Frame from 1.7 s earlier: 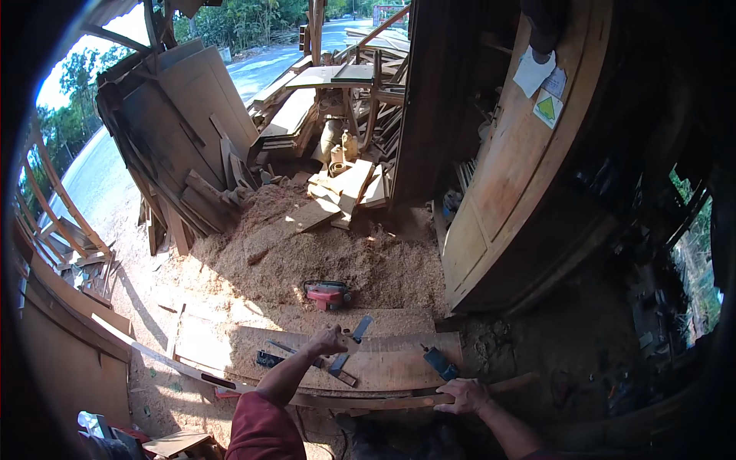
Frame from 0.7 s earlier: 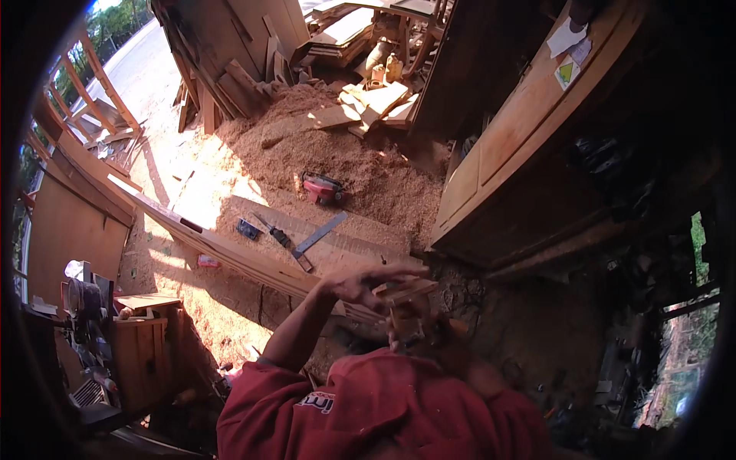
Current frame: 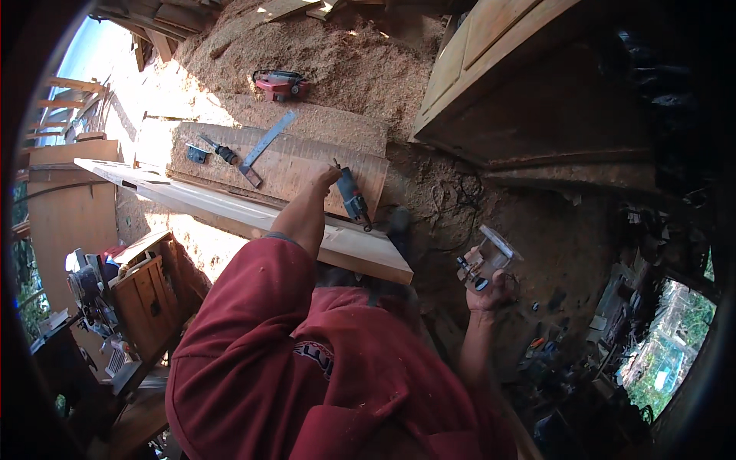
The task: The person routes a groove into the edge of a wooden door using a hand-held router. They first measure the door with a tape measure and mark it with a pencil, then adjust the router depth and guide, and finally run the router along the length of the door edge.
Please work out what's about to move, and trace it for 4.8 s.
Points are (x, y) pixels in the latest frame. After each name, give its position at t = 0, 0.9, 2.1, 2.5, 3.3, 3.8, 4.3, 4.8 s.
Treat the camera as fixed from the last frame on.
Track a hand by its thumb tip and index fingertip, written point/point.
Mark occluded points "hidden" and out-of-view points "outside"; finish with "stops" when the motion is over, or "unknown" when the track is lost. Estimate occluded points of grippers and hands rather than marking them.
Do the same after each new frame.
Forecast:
teal trim router motor: (351, 195) (417, 189) (448, 283) (426, 268) (388, 256) (357, 257) (367, 254) (351, 247)
clear router base with wooden guide: (486, 258) (501, 261) (520, 290) (473, 294) (378, 277) (351, 250) (342, 277) (325, 261)
left hand: (341, 174)/(333, 182) (429, 189)/(416, 191) (438, 338)/(440, 306) (431, 326)/(417, 288) (384, 311)/(361, 272) (341, 317)/(329, 258) (350, 316)/(327, 268) (328, 312)/(329, 271)
right hand: (500, 276)/(487, 246) (517, 269)/(498, 249) (528, 319)/(535, 266) (478, 325)/(476, 257) (363, 297)/(382, 251) (353, 301)/(351, 222) (331, 273)/(319, 235) (309, 250)/(309, 215)

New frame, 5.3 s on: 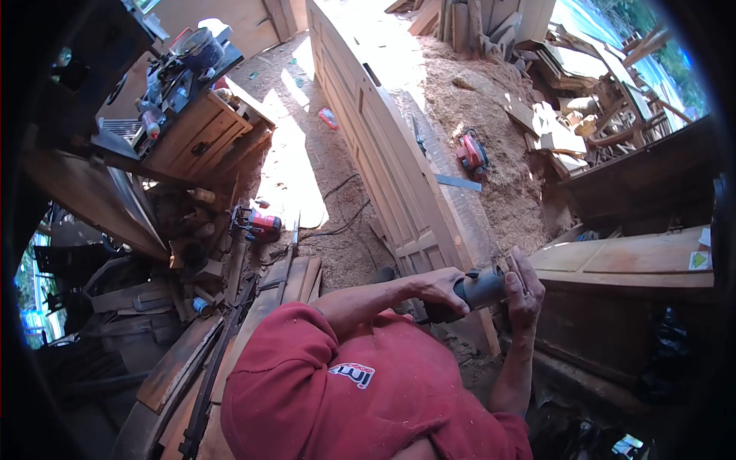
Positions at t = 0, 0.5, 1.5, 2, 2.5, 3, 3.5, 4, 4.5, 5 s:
teal trim router motor: (467, 293) (464, 283) (476, 318) (423, 303) (365, 206) (308, 169) (306, 145) (297, 139) (296, 129) (293, 110)
clear router base with wooden guide: (500, 283) (495, 256) (514, 304) (455, 284) (387, 174) (318, 134) (311, 115) (313, 128) (306, 122) (307, 98)
black mortise lock case: (397, 125) (397, 125) (397, 125) (397, 125) (397, 125) (397, 125) (397, 125) (397, 125) (393, 129) (408, 70)
left hand: (464, 312)/(470, 295) (465, 302)/(473, 279) (480, 340)/(489, 297) (436, 322)/(445, 284) (372, 217)/(380, 204) (317, 173)/(321, 166) (314, 149)/(312, 143) (303, 140)/(304, 139) (301, 126)/(297, 135) (294, 112)/(298, 112)
right hand: (512, 274)/(517, 252) (502, 285)/(544, 254) (536, 311)/(543, 298) (476, 282)/(482, 265) (390, 171)/(399, 161) (316, 126)/(321, 118) (321, 99)/(323, 93) (404, 123)/(411, 113) (389, 137)/(398, 121) (408, 71)/(413, 67)

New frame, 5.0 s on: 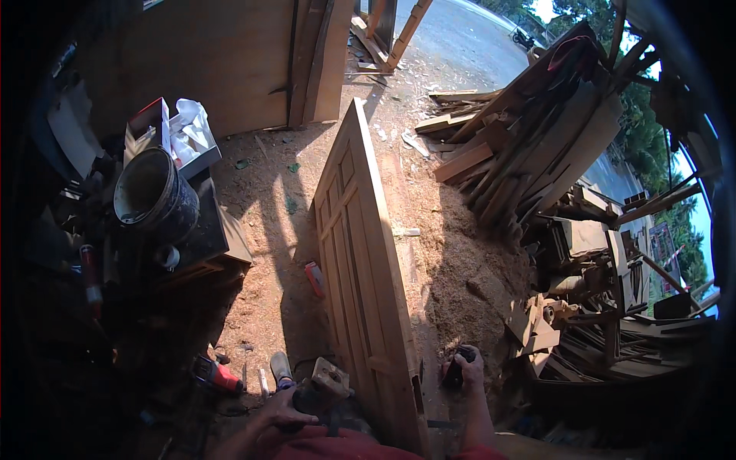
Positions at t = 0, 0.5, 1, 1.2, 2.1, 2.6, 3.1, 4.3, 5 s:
teal trim router motor: (309, 398) (283, 392) (264, 408) (262, 416) (274, 418) (278, 423) (280, 425) (303, 398) (304, 380)
clear router base with wooden guide: (328, 379) (314, 375) (298, 406) (293, 415) (310, 414) (316, 418) (318, 418) (336, 400) (339, 392)
black mortise lock case: (458, 366) (378, 432) (347, 454) (336, 459) (359, 451) (365, 455) (367, 451) (375, 444) (376, 446)
left hand: (316, 421)/(311, 389) (293, 417)/(300, 378) (269, 431)/(283, 395) (262, 438)/(280, 404) (275, 441)/(291, 408) (281, 446)/(295, 414) (287, 447)/(299, 414) (293, 414)/(298, 402) (297, 394)/(283, 387)
right hand: (455, 358)/(461, 347) (365, 411)/(369, 391) (320, 437)/(314, 416) (314, 443)/(309, 420) (334, 437)/(330, 420) (339, 439)/(335, 425) (344, 436)/(340, 422) (350, 431)/(348, 414) (354, 430)/(355, 415)

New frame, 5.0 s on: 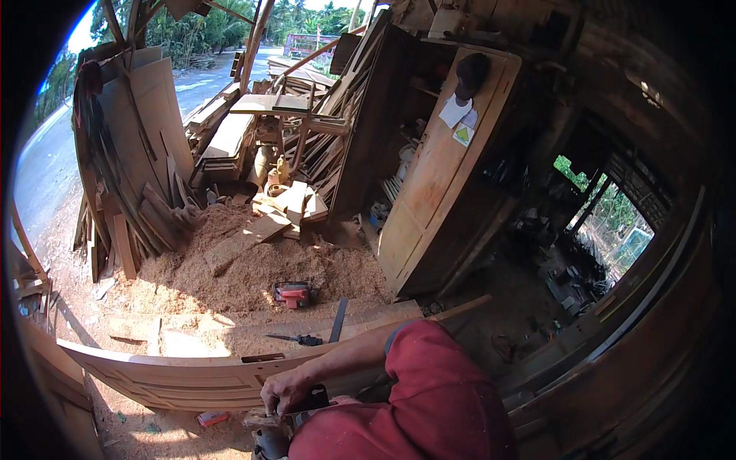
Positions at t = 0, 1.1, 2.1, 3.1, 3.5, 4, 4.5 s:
left hand: (283, 454)/outside (288, 455)/(282, 449) (287, 450)/(283, 449) outside/(277, 448) (291, 457)/(279, 439) outside/(282, 450) (294, 459)/(278, 446)

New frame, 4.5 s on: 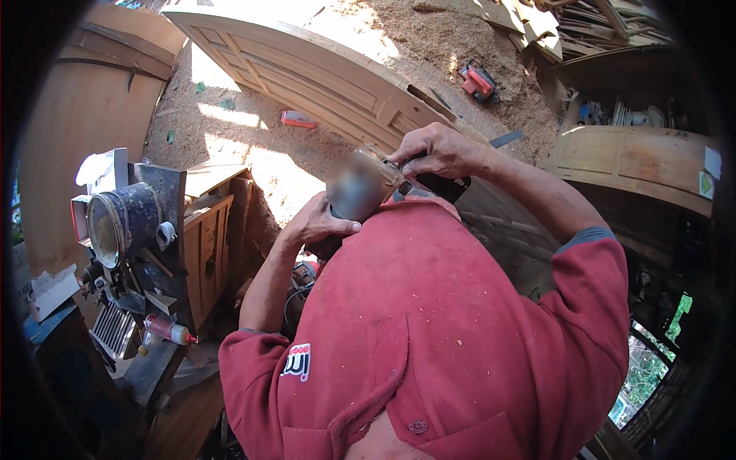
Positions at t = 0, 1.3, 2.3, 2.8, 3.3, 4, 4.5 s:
teal trim router motor: (343, 210) (342, 207) (359, 214) (340, 214) (346, 192) (330, 197) (339, 216)
clear router base with wooden guide: (375, 174) (374, 171) (387, 168) (367, 170) (339, 154) (320, 155) (348, 166)
black mortise lock case: (443, 183) (442, 178) (441, 166) (495, 93) (450, 137) (431, 102) hidden
left hand: (362, 230)/(355, 198) (357, 226)/(353, 198) (368, 228)/(364, 196) (359, 222)/(352, 191) (363, 189)/(349, 184) (348, 186)/(335, 185) (360, 220)/(347, 192)
right hand: (409, 175)/(392, 161) (404, 173)/(390, 165) (420, 160)/(403, 155) (474, 82)/(469, 75) (437, 126)/(431, 122) (421, 57)/(417, 56) (314, 122)/(292, 132)

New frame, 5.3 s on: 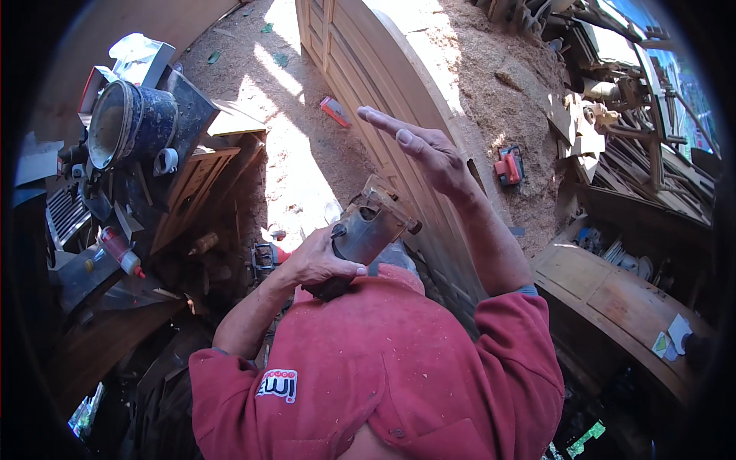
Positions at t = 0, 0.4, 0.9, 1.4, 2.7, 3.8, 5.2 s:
teal trim router motor: (350, 252) (343, 227) (357, 198) (360, 186) (348, 185) (536, 339) (493, 259)
clear router base with wooden guide: (384, 210) (373, 177) (381, 157) (394, 149) (359, 136) (574, 336) (494, 268)
left hand: (364, 272)/(362, 234) (368, 238)/(350, 206) (365, 194)/(348, 183) (385, 197)/(359, 165) (365, 190)/(356, 174) (524, 348)/(532, 310) (487, 267)/(493, 254)
right hand: (401, 136)/(372, 115) (355, 228)/(347, 204) (363, 198)/(374, 201) (379, 189)/(392, 191) (363, 223)/(387, 200) (531, 351)/(536, 324) (375, 363)/(372, 359)

